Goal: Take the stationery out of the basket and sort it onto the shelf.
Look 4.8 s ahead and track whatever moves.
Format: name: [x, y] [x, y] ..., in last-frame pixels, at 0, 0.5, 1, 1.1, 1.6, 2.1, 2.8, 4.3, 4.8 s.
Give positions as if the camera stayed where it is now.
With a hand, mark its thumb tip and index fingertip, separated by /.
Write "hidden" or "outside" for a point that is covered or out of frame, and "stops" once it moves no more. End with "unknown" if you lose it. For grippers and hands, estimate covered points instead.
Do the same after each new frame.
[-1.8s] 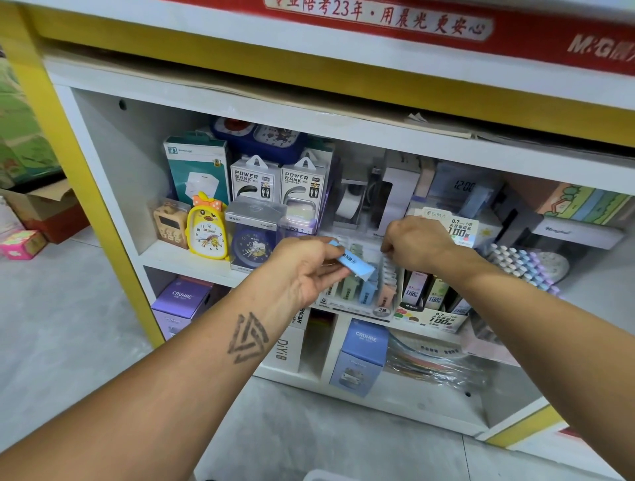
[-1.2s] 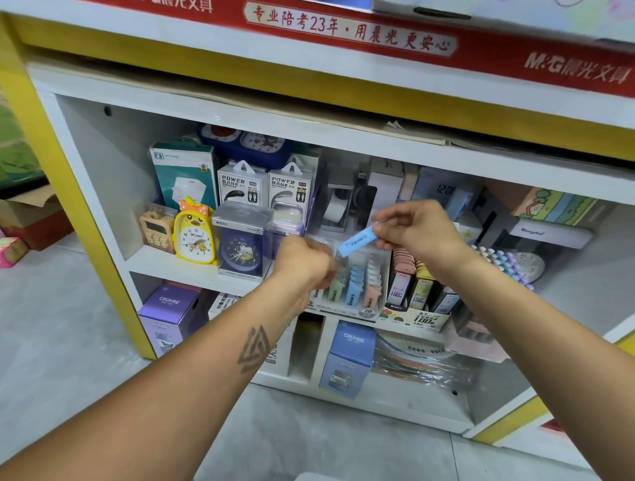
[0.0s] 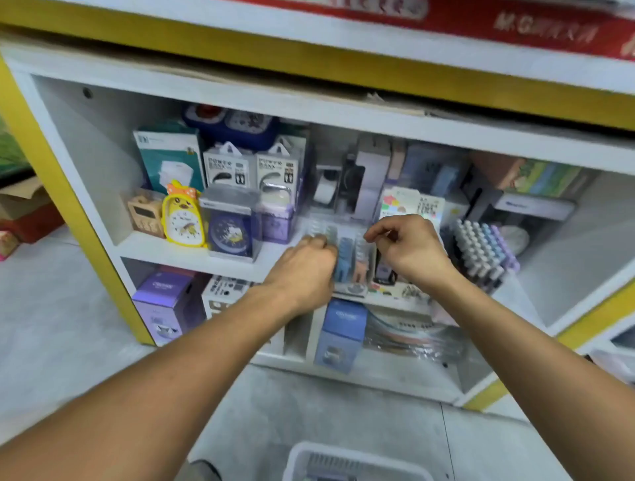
green eraser: hidden outside outside outside outside outside outside outside [539, 328]
green eraser: hidden outside hidden hidden hidden hidden hidden [353, 460] [419, 328]
white eraser: hidden outside outside outside hidden hidden hidden [337, 448] [392, 316]
yellow-capped pencil lead case: hidden outside outside outside outside [353, 479] outside [366, 411] [407, 269]
light blue pen: hidden outside hidden hidden hidden outside hidden [341, 458] [401, 343]
left hand: [327, 275]/[336, 257] [348, 463]/[338, 454] outside/[342, 475] outside/[341, 475] outside outside outside [361, 457]/[356, 440] [419, 315]/[402, 284]
right hand: [383, 246]/[365, 248] outside outside outside outside outside outside [398, 477]/[391, 469] [494, 300]/[488, 270]

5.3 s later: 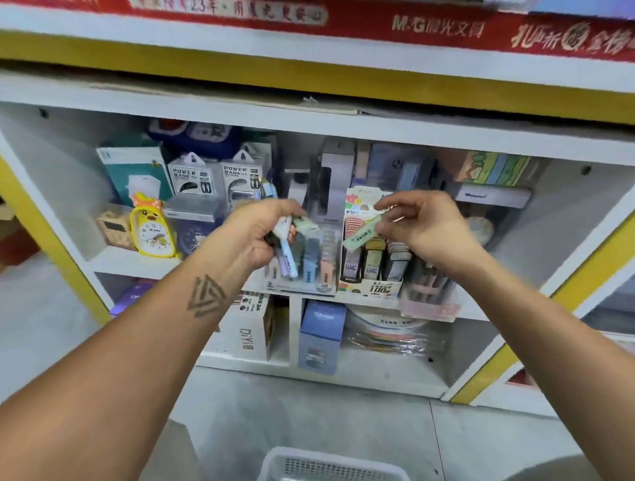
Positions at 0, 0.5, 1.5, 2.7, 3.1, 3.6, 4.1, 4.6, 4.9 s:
green eraser: [363, 234] [315, 216] hidden hidden hidden hidden hidden hidden hidden
green eraser: [304, 225] [269, 228] [273, 234] hidden hidden hidden hidden hidden hidden
white eraser: [282, 228] [248, 232] [256, 238] [264, 236] [281, 230] [309, 208] [329, 213] hidden hidden
yellow-capped pencil lead case: hidden hidden [229, 203] [237, 217] [250, 206] [269, 205] hidden hidden hidden
purple pen: [282, 262] [270, 262] [251, 261] hidden hidden hidden hidden hidden hidden
light blue pen: [282, 243] [247, 242] [253, 247] [262, 252] [270, 247] [275, 246] [268, 247] [261, 248] [263, 249]
left hand: [304, 219]/[297, 216] [265, 221]/[260, 218] [263, 221]/[255, 219] [268, 213]/[270, 221] [285, 205]/[286, 211] [300, 218]/[299, 219] [281, 225]/[282, 228] [273, 225]/[273, 226] [279, 219]/[279, 221]
right hand: [380, 226]/[378, 213] [323, 207]/[323, 204] [302, 222]/[291, 217] [314, 225]/[302, 221] [279, 210]/[277, 208] [315, 202]/[311, 191] [340, 201]/[337, 204] [334, 217]/[328, 218] [339, 227]/[332, 225]

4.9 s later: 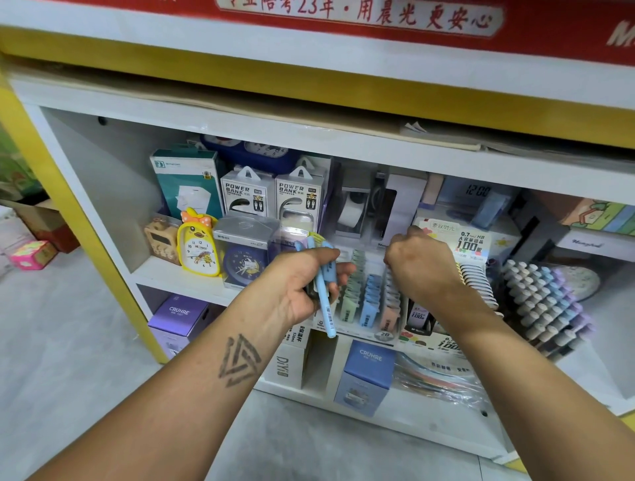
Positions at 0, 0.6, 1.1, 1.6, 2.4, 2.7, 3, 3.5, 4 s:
blue eraser: [328, 268] [369, 263] [378, 266] hidden hidden hidden hidden hidden hidden
yellow-capped pencil lead case: hidden [340, 267] [327, 270] [337, 274] [356, 267] [370, 260] [424, 256] [460, 318] hidden
blue eraser: hidden hidden hidden hidden hidden [328, 293] [345, 299] [399, 298] [396, 285]
purple pen: hidden [336, 305] [327, 306] [332, 312] [343, 311] [335, 315] [349, 321] [385, 314] [421, 306]
light blue pen: [321, 290] [342, 290] [329, 289] [336, 294] [349, 290] [339, 293] [357, 299] [411, 310] [408, 309]
left hand: [342, 256]/[343, 259] [365, 253]/[367, 261] [342, 262]/[340, 262] [354, 268]/[349, 268] [371, 249]/[373, 260] [360, 253]/[374, 270] [387, 262]/[388, 281] [424, 298]/[440, 294] [433, 296]/[447, 288]
right hand: [406, 265]/[396, 261] [383, 241]/[382, 241] [386, 250]/[384, 249] [378, 268]/[373, 271] [376, 249]/[373, 241] [395, 245]/[396, 236] [456, 232]/[457, 226] [464, 298]/[467, 292] [434, 260]/[437, 255]

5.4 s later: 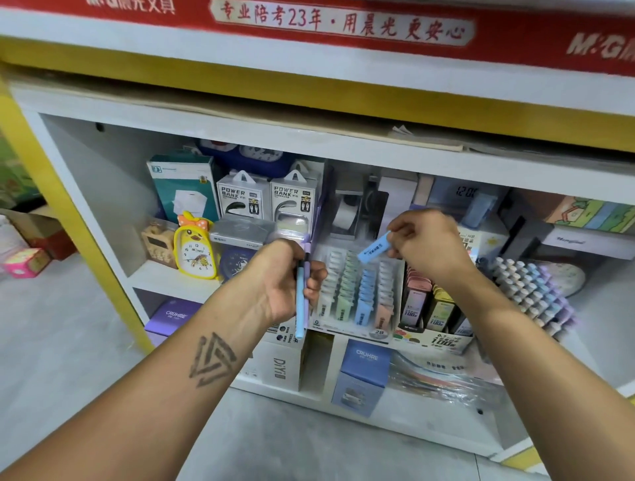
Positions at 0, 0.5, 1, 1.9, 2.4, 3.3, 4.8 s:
blue eraser: [375, 249] [372, 264] hidden hidden hidden hidden hidden
purple pen: [307, 278] [315, 279] [324, 276] [608, 323] [592, 356] hidden hidden
light blue pen: [301, 293] [309, 299] [318, 298] [488, 331] [521, 344] outside [557, 326]
left hand: [307, 264]/[324, 268] [315, 269]/[331, 275] [328, 271]/[341, 272] [512, 313]/[525, 311] [544, 324]/[547, 314] [547, 293]/[559, 285] [536, 334]/[551, 310]
right hand: [395, 233]/[388, 233] [379, 251]/[373, 250] [375, 262]/[370, 259] outside [607, 334]/[614, 331] outside [564, 316]/[565, 319]

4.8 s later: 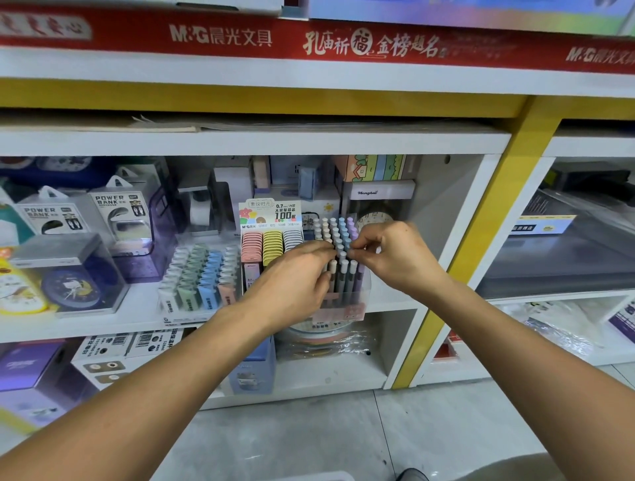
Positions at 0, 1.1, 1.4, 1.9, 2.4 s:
left hand: [327, 270]/[339, 248] [292, 285]/[276, 227] [270, 287]/[263, 227] [227, 289]/[228, 236] [226, 274]/[214, 251]
right hand: [351, 251]/[352, 253] [295, 241]/[308, 214] [274, 245]/[290, 211] [301, 256]/[287, 253] [224, 261]/[247, 227]

